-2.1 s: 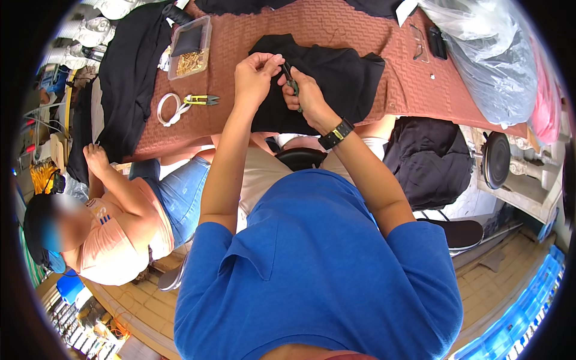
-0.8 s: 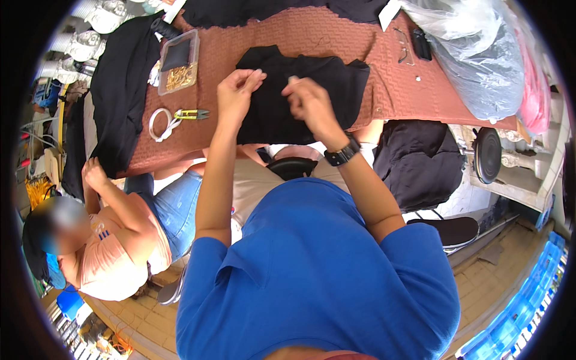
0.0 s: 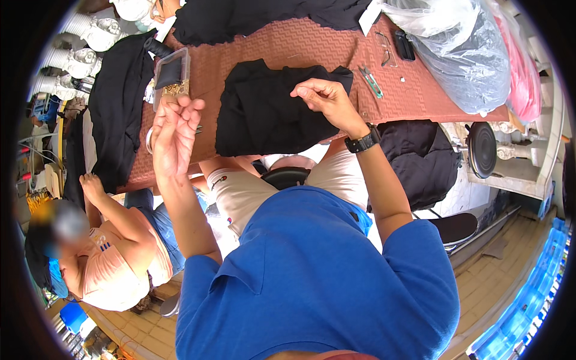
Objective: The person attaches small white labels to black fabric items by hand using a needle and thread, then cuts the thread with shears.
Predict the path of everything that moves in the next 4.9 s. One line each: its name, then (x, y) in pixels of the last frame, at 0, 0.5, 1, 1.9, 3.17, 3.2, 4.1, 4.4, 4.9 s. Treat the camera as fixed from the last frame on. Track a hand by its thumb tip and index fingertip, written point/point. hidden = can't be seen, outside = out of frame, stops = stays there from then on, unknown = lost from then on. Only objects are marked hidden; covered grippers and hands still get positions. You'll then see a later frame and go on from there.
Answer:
sewing needle with thread: (292, 94) (281, 103) (246, 116) (299, 99) (260, 104) (260, 104) (269, 111) (269, 109) (265, 108)
left hand: (176, 112)/(180, 110) (186, 121)/(189, 125) (212, 113)/(215, 115) (175, 147)/(181, 133) (251, 116)/(251, 113) (251, 116)/(250, 113) (260, 121)/(260, 120) (261, 117)/(264, 115) (265, 113)/(263, 107)
right hand: (298, 95)/(293, 93) (289, 96)/(283, 106) (251, 110)/(247, 120) (305, 87)/(304, 83) (265, 111)/(262, 105) (266, 111)/(262, 105) (271, 117)/(271, 113) (273, 114)/(273, 110) (265, 116)/(266, 107)

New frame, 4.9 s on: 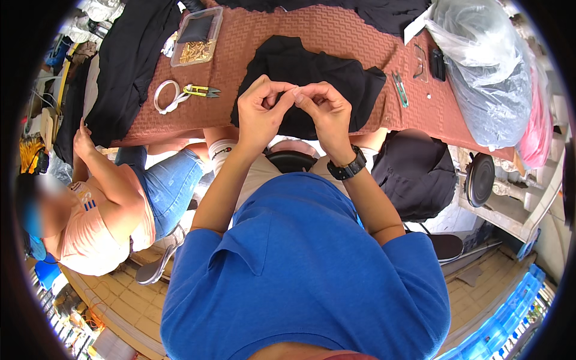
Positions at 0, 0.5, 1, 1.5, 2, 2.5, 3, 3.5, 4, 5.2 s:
black fabric piece: (304, 72) (304, 72) (304, 72) (304, 72) (304, 72) (294, 91) (307, 76) (304, 62) (303, 80) outside
sewing needle with thread: (298, 88) (333, 84) (448, 84) (400, 54) (400, 56) hidden hidden hidden hidden hidden
left hand: (296, 93)/(295, 87) (273, 106)/(272, 101) (270, 132)/(267, 130) (293, 142)/(294, 135) (292, 144)/(292, 138) (269, 68)/(261, 52) (276, 39)/(252, 23) (214, 34)/(222, 26) (185, 64)/(198, 59) unknown
right hand: (297, 96)/(299, 88) (353, 70)/(349, 69) (455, 81)/(454, 82) (400, 57)/(398, 55) (401, 58)/(406, 53) (315, 96)/(324, 77) (363, 24)/(352, 34) (381, 28)/(371, 26) (426, 57)/(408, 46) unknown

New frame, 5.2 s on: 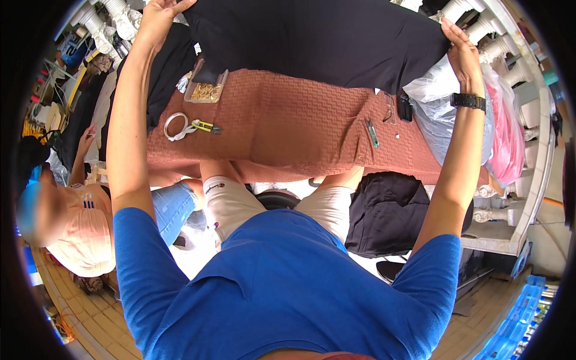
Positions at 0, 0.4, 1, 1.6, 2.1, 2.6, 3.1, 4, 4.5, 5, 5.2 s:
black fabric piece: (311, 40) (310, 53) (302, 101) (293, 116) stops
small white label: hidden hidden (341, 109) (337, 125) (337, 127) (336, 129) (336, 128) (345, 127) (345, 128) (290, 100) (233, 89)
left hand: outside (206, 7)/outside (199, 133)/(205, 120) (257, 137)/(266, 126) (334, 136)/(334, 118) (334, 137)/(334, 118) (332, 138)/(331, 128) (332, 127)/(332, 124) (333, 129)/(332, 127) (272, 129)/(267, 120) (272, 134)/(266, 121)
right hand: (447, 31)/(443, 17) (426, 36)/(425, 29) (402, 147)/(405, 138) (364, 141)/(365, 137) (339, 124)/(339, 120) (341, 126)/(342, 123) (340, 127)/(340, 125) (348, 136)/(350, 127) (344, 139)/(348, 128) (294, 101)/(295, 99) (234, 88)/(238, 87)

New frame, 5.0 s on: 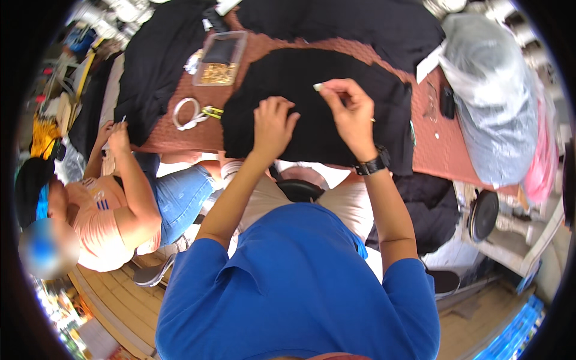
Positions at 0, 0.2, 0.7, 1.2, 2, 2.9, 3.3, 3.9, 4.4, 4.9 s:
small white label: (318, 87) (248, 69) (243, 58) hidden hidden hidden hidden hidden hidden hidden
left hand: (296, 115)/(291, 105) (297, 120)/(290, 105) (298, 123)/(291, 111) (294, 115)/(292, 105) (369, 119)/(365, 118) (364, 115)/(366, 111) (364, 116)/(365, 113) (345, 106)/(352, 94) (321, 163)/(324, 147) (336, 163)/(338, 154)
right hand: (323, 88)/(324, 85) (250, 68)/(256, 66) (244, 58)/(249, 54) (337, 99)/(340, 91) (378, 132)/(377, 123) (376, 118)/(376, 115) (376, 119)/(379, 116) (412, 124)/(416, 120) (403, 164)/(412, 163) (400, 140)/(404, 139)

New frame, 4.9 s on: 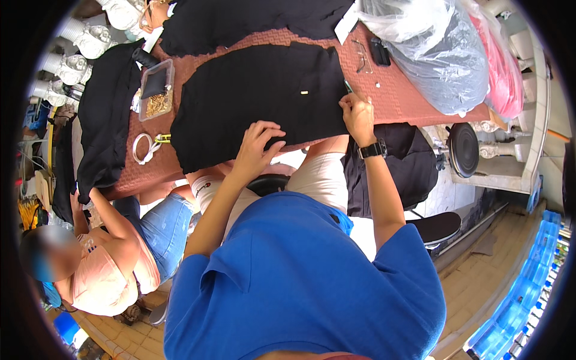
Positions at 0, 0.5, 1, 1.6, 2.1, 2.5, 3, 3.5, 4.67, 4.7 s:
black fabric piece: (261, 97) (251, 101) (220, 111) (237, 97) (240, 89) (245, 64) (194, 67) (185, 76) (253, 88) (254, 81)
left hand: (281, 144)/(281, 135) (296, 147)/(299, 140) (269, 123)/(268, 116) (273, 105)/(278, 95) (288, 74)/(291, 64) (274, 27)/(279, 19) (138, 58)/(149, 40) (141, 83)/(152, 66) (154, 76)/(157, 74) (148, 67)/(150, 65)
right hand: (341, 103)/(345, 100) (329, 81)/(337, 69) (265, 81)/(270, 74) (190, 161)/(191, 155) (336, 56)/(345, 63) (320, 38)/(321, 41) (283, 8)/(283, 14) (243, 20)/(231, 32) (374, 23)/(369, 12) (380, 19)/(376, 8)

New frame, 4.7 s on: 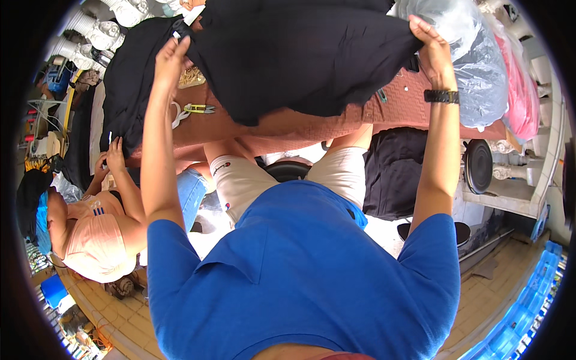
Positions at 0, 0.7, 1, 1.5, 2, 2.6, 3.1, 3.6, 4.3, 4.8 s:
black fabric piece: (297, 63) (311, 43) (305, 40) (297, 10) outside outside (445, 56) (451, 175) (422, 178) (422, 167)
left hand: (188, 38)/(190, 37) (195, 44)/(198, 40) (196, 35)/(194, 30) outside outside outside outside (388, 104)/(391, 99) (360, 217)/(361, 216) (365, 205)/(378, 197)
right hand: (413, 26)/(410, 16) (419, 0)/outside outside outside outside outside (548, 138)/(550, 144) (510, 155)/(510, 154) (456, 187)/(461, 184) (452, 168)/(460, 165)

